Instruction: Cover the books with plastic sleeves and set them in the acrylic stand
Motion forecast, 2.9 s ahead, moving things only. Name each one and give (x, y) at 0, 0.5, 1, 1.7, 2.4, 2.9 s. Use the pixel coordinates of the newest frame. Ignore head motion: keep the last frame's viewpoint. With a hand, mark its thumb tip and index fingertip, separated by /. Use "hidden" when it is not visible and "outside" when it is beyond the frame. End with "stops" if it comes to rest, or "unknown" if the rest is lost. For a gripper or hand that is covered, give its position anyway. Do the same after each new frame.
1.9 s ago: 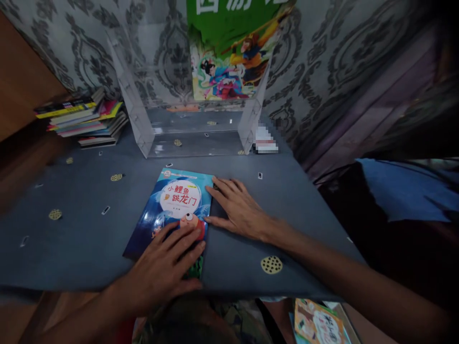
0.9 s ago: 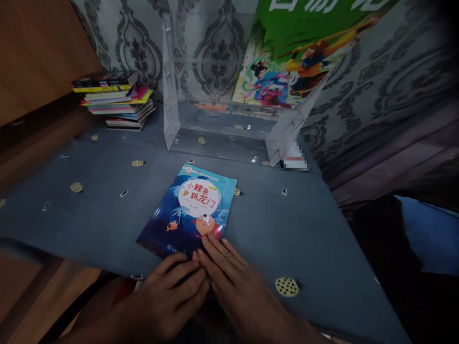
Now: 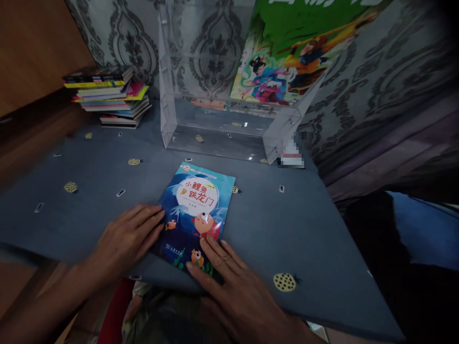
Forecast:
left hand: (161, 226)/(167, 214) (190, 175)/(191, 169) stops
right hand: (203, 293)/(185, 265) (200, 306)/(187, 265) (220, 209)/(218, 187) (221, 200)/(222, 173) (218, 206)/(222, 173) (209, 231)/(214, 186)

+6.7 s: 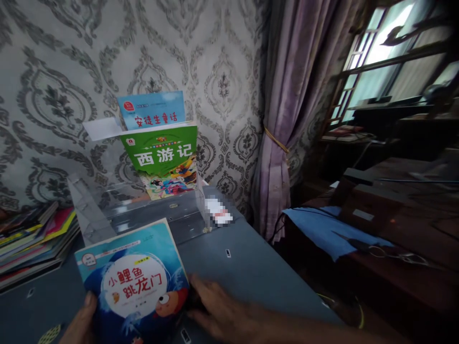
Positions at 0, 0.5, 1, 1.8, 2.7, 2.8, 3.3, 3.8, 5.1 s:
blue picture book with cartoon carp cover: (136, 291) (140, 271) (163, 198) (151, 145) (156, 148) (157, 148) (158, 154) (164, 164) (166, 163)
right hand: (191, 321)/(181, 284) (192, 294)/(180, 277) (199, 221)/(191, 206) (194, 173)/(187, 163) (194, 169)/(189, 166) (194, 170)/(188, 166) (193, 169)/(188, 159) (196, 167)/(191, 158) (192, 161)/(187, 160)

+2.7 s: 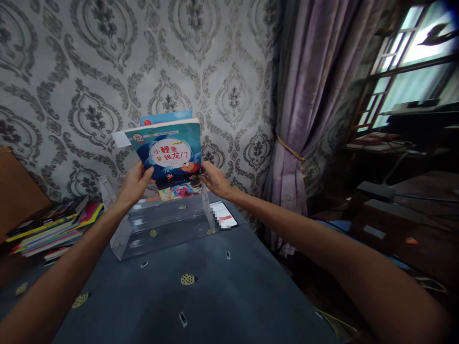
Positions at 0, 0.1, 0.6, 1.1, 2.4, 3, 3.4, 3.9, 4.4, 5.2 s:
blue picture book with cartoon carp cover: (169, 157) (169, 157) (170, 161) (175, 170) (177, 168) (176, 169) (175, 169) (176, 170) (181, 170) (181, 170)
right hand: (201, 175)/(197, 172) (201, 176)/(196, 172) (200, 175)/(196, 166) (203, 174)/(199, 165) (200, 168)/(196, 166) (200, 174)/(198, 175) (201, 174)/(198, 171) (202, 173)/(196, 166) (203, 180)/(200, 170) (194, 167)/(191, 159)

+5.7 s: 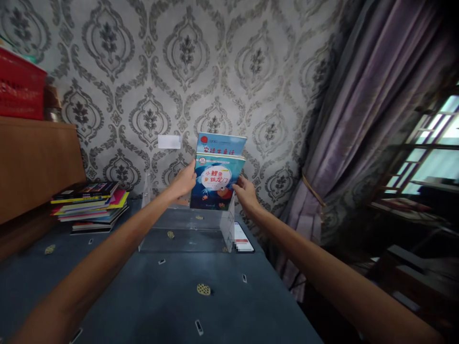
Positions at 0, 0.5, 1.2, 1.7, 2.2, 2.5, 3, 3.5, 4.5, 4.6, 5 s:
small black book with colorful pictures and barcode: (85, 192) (85, 192) (85, 192) (86, 190) (89, 190) (89, 190) (87, 202) (79, 218) (83, 297) (82, 307) (105, 331)
left hand: (196, 175)/(200, 158) (175, 191)/(179, 183) (97, 204)/(102, 198) (116, 195)/(112, 192) (108, 199)/(102, 197) (103, 198)/(103, 198) (104, 216)/(103, 201) (96, 236)/(104, 213) (102, 261)/(107, 247) (105, 266)/(111, 251) (131, 282)/(139, 262)

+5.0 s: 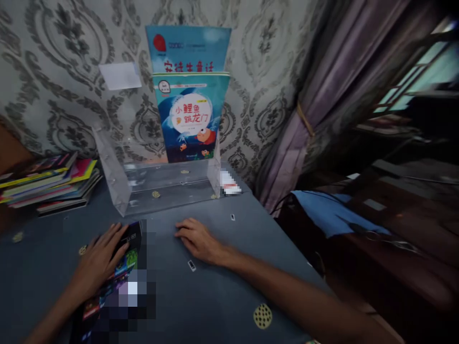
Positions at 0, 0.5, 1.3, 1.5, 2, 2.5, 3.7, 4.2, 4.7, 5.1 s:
small black book with colorful pictures and barcode: (112, 284) (167, 272) (181, 260) (182, 259) (183, 259) (188, 257) (173, 241) (172, 242) (178, 236) (180, 240)
left hand: (123, 245)/(128, 227) (171, 235)/(172, 219) (159, 227)/(160, 218) (162, 228)/(162, 221) (164, 229)/(166, 224) (187, 315)/(206, 260) (146, 231)/(166, 226) (199, 219)/(202, 213) (208, 228)/(211, 205) (207, 244)/(213, 218)
right hand: (181, 238)/(173, 238) (185, 235)/(178, 225) (198, 225)/(193, 214) (196, 228)/(190, 217) (197, 230)/(188, 219) (196, 228)/(190, 217) (202, 219)/(196, 216) (202, 217)/(200, 222) (206, 211)/(204, 219) (205, 211)/(197, 208)

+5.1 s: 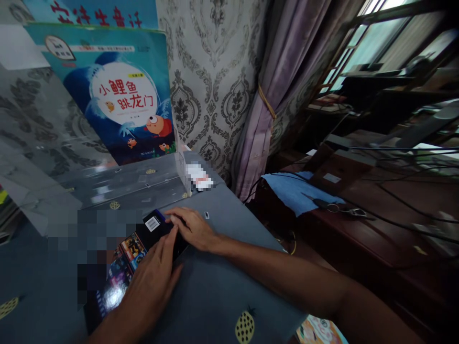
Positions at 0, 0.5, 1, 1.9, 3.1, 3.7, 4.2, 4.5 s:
small black book with colorful pictures and barcode: (133, 269) (131, 267) (134, 264) (129, 270) (152, 255) (149, 255) stops
left hand: (176, 257)/(179, 225) (174, 254)/(175, 241) (167, 250)/(173, 243) (146, 250)/(151, 236) (127, 258)/(123, 263) (128, 257)/(122, 259) (175, 294)/(172, 275) (170, 292)/(171, 275)
right hand: (171, 217)/(162, 215) (169, 217)/(166, 226) (170, 214)/(168, 225) (166, 240)/(169, 241) (162, 217)/(155, 215) (172, 240)/(160, 237) (173, 247)/(163, 249) (174, 251)/(165, 253)

